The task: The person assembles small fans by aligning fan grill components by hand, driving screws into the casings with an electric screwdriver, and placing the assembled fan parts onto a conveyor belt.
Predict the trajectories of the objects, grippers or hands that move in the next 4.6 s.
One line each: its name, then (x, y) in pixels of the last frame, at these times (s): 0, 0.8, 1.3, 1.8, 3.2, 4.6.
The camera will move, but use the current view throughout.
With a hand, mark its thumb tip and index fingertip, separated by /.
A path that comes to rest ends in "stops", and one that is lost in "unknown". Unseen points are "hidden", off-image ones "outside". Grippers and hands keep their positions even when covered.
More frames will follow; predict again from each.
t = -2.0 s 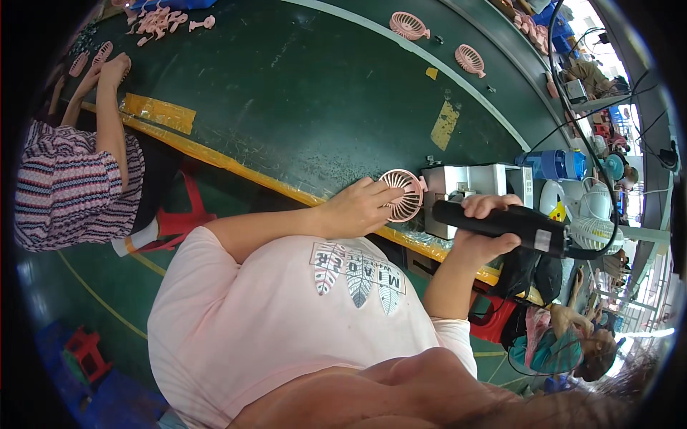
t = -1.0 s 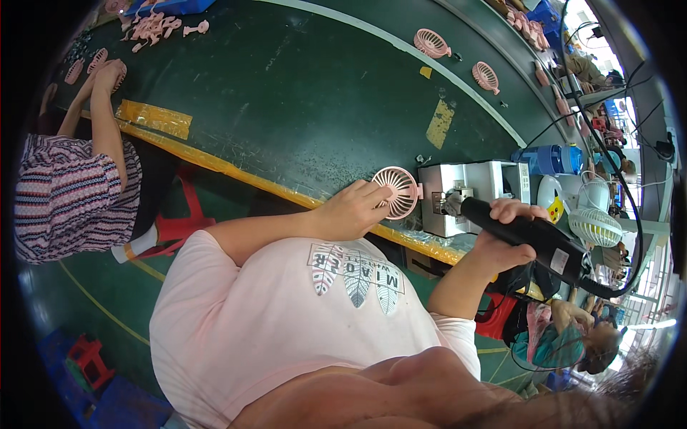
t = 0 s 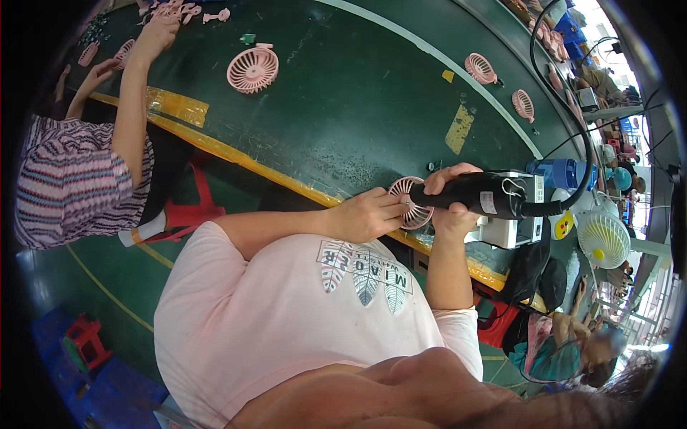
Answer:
black electric screwdriver: (470, 194) (533, 263) (492, 229) (465, 229) (472, 196) (523, 239)
pink fan grill: (411, 203) (384, 8) stops
pink fan grill: (252, 70) (301, 95) (407, 195) (406, 197) (411, 203) (362, 17)
pink fan grill: hidden hidden (136, 58) (136, 58) (136, 58) (421, 213)
left hand: (389, 227)/(398, 219) (312, 113)/(315, 101) (396, 225)/(397, 210) (397, 226)/(396, 211) (388, 226)/(393, 218) (399, 229)/(400, 217)
right hand: (454, 212)/(455, 168) (530, 290)/(542, 236) (496, 258)/(490, 200) (446, 251)/(447, 201) (457, 214)/(457, 170) (534, 261)/(528, 211)

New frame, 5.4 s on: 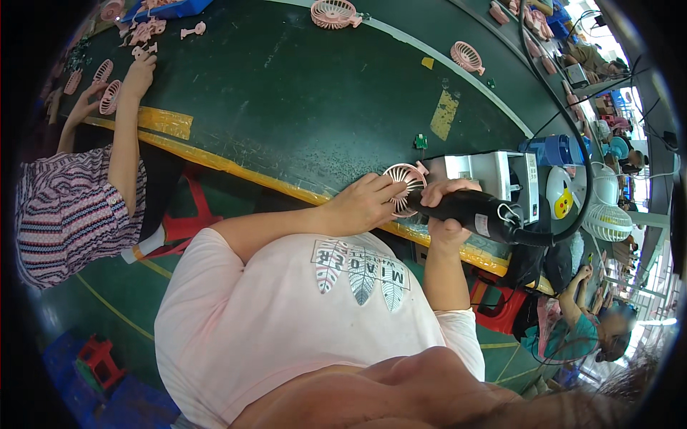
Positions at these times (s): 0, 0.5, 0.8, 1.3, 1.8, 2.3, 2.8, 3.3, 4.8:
black electric screwdriver: (464, 211) (525, 221) (492, 208) (457, 184) (471, 179) (498, 227) (448, 230) (530, 245) (521, 233)
pink fan grill: (404, 190) (401, 190) (399, 192) (397, 195) (397, 190) (383, 142) (457, 35) stops
pink fan grill: (111, 97) (111, 97) (111, 97) (111, 97) (111, 97) (111, 97) (111, 97) (341, 141) (394, 200)
left hand: (390, 220)/(390, 207) (381, 216)/(388, 211) (384, 217)/(392, 210) (384, 219)/(392, 212) (382, 216)/(389, 210) (368, 167)/(372, 160) (270, 71)/(257, 47) (340, 167)/(337, 159) (379, 216)/(385, 211)
right hand: (451, 231)/(454, 184) (530, 239)/(531, 193) (499, 236)/(494, 174) (442, 204)/(441, 158) (467, 201)/(461, 145) (487, 252)/(487, 192) (410, 239)/(431, 192) (530, 278)/(537, 217) (526, 256)/(530, 202)

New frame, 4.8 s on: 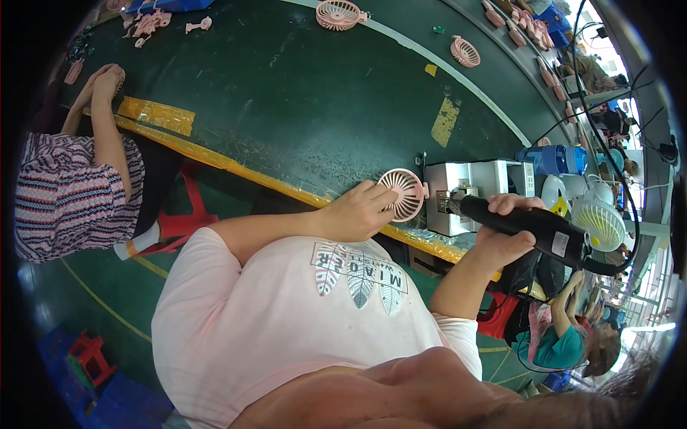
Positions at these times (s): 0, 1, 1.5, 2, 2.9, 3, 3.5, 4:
black electric screwdriver: (524, 226) (459, 187) (485, 219) (527, 216) (477, 215) (472, 212) (505, 218) (509, 216)
pink fan grill: (400, 195) (401, 197) (425, 26) stops
pink fan grill: hidden (218, 76) (218, 76) (341, 125) (404, 188) (404, 188) (406, 190) (405, 194)
left hand: (381, 217)/(387, 212) (384, 222)/(392, 213) (314, 67)/(313, 34) (338, 159)/(335, 153) (389, 219)/(392, 206) (390, 217)/(395, 204) (388, 216)/(386, 210) (380, 221)/(386, 213)
right hand: (530, 246)/(530, 197) (449, 206)/(445, 158) (483, 243)/(476, 186) (532, 232)/(525, 190) (473, 237)/(467, 186) (465, 232)/(463, 185) (508, 238)/(501, 186) (523, 239)/(512, 184)

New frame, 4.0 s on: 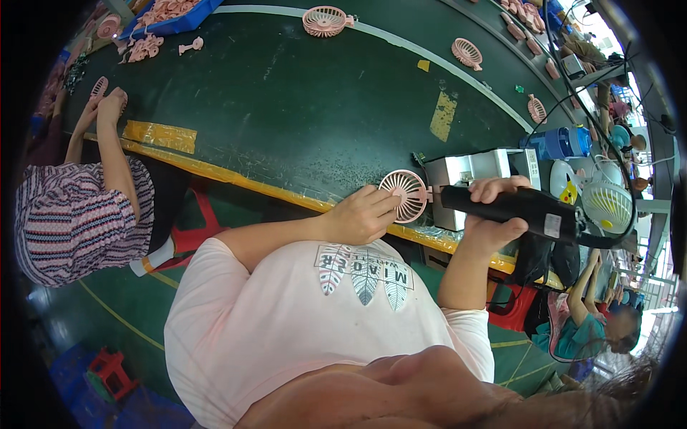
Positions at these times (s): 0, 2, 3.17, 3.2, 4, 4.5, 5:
black electric screwdriver: (510, 211) (475, 195) (487, 224) (492, 224) (455, 220) (438, 213) (380, 163)
pink fan grill: (403, 196) (398, 201) (365, 24) stops
left hand: (384, 224)/(388, 215) (375, 222)/(375, 219) (390, 185)/(399, 171) (393, 196)/(402, 182) (522, 175)/(523, 166) (399, 125)/(401, 111) (397, 200)/(404, 171)
right hand: (525, 235)/(511, 177) (482, 212)/(471, 162) (482, 241)/(474, 193) (489, 243)/(479, 195) (421, 230)/(440, 186) (398, 211)/(425, 186) (378, 195)/(418, 164)

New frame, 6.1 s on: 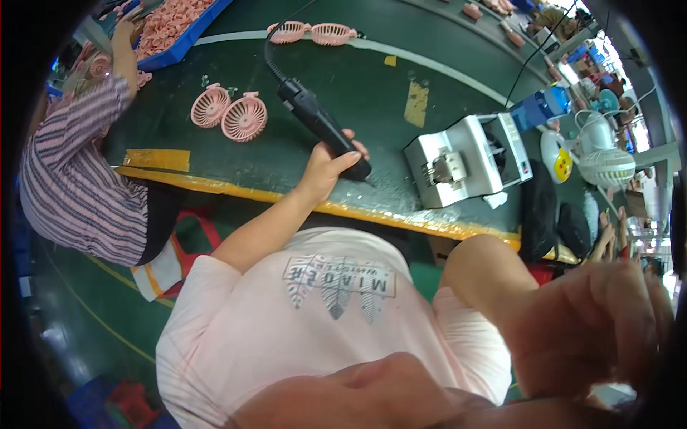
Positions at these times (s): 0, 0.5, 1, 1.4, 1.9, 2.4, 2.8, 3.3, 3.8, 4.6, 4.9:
black electric screwdriver: (324, 128) (327, 124) (319, 126) (322, 124) (323, 119) (329, 126) (335, 168) (366, 192) (401, 226) (417, 194) (402, 162)
pink fan grill: (287, 32) (287, 32) (287, 32) (287, 32) (287, 32) (287, 32) (287, 32) (287, 32) (287, 32) (284, 28) (331, 24)
pink fan grill: (331, 34) (331, 34) (331, 34) (331, 34) (331, 34) (331, 34) (331, 34) (331, 34) (331, 34) (331, 34) (363, 31)
left hand: (357, 155)/(352, 136) (357, 154)/(353, 133) (351, 153)/(347, 135) (353, 153)/(350, 135) (355, 147)/(351, 130) (359, 158)/(355, 134) (358, 190)/(365, 175) (302, 162)/(295, 144) (305, 167)/(300, 146) (306, 50)/(293, 26) (376, 55)/(363, 34)

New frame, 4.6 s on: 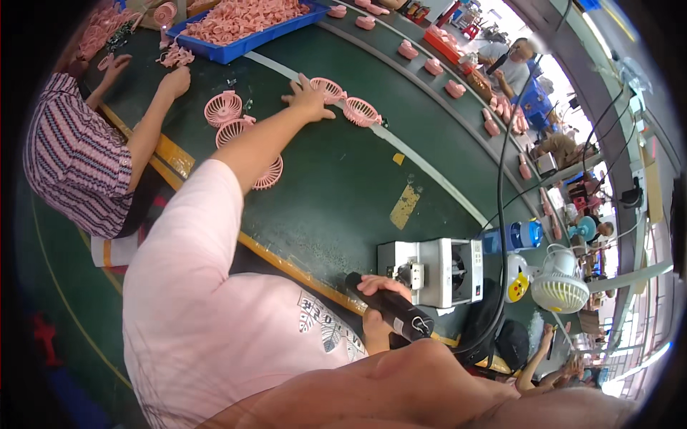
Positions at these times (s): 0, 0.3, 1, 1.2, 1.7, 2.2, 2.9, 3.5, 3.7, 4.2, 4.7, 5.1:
black electric screwdriver: (391, 307) (388, 277) (371, 286) (374, 281) (455, 304) (412, 292) (393, 286) (442, 294) (418, 277) (390, 254) (422, 295) (458, 313)
pink fan grill: (325, 90) (366, 104) (370, 117) stops
pink fan grill: (361, 112) (390, 125) (405, 180) stops
pink fan grill: (265, 172) (265, 172) (260, 155) (271, 172) (350, 257) (349, 262) (348, 262) (346, 266) (347, 263) (344, 262) (346, 186) (345, 95)
pink fan grill: (233, 134) (233, 134) (233, 134) (233, 134) (233, 134) (233, 134) (233, 134) (233, 134) (233, 134) (233, 134) (233, 134) (304, 195)
left hand: (333, 120)/(332, 89) (390, 150)/(387, 125) (272, 174)/(269, 156) (272, 199)/(273, 189) (336, 280)/(337, 271) (337, 284)/(341, 274) (335, 283)/(337, 275) (328, 286)/(333, 281) (329, 283)/(334, 279) (326, 283)/(333, 278) (321, 208)/(331, 192) (305, 226)/(309, 213)
right hand: (370, 314)/(390, 284) (371, 290)/(387, 259) (344, 297)/(364, 263) (360, 295)/(375, 258) (457, 323)/(471, 278) (418, 311)/(424, 268) (381, 300)/(393, 262) (453, 310)/(456, 272) (425, 298)/(427, 254) (375, 266)/(384, 235) (420, 315)/(433, 265) (459, 337)/(473, 288)

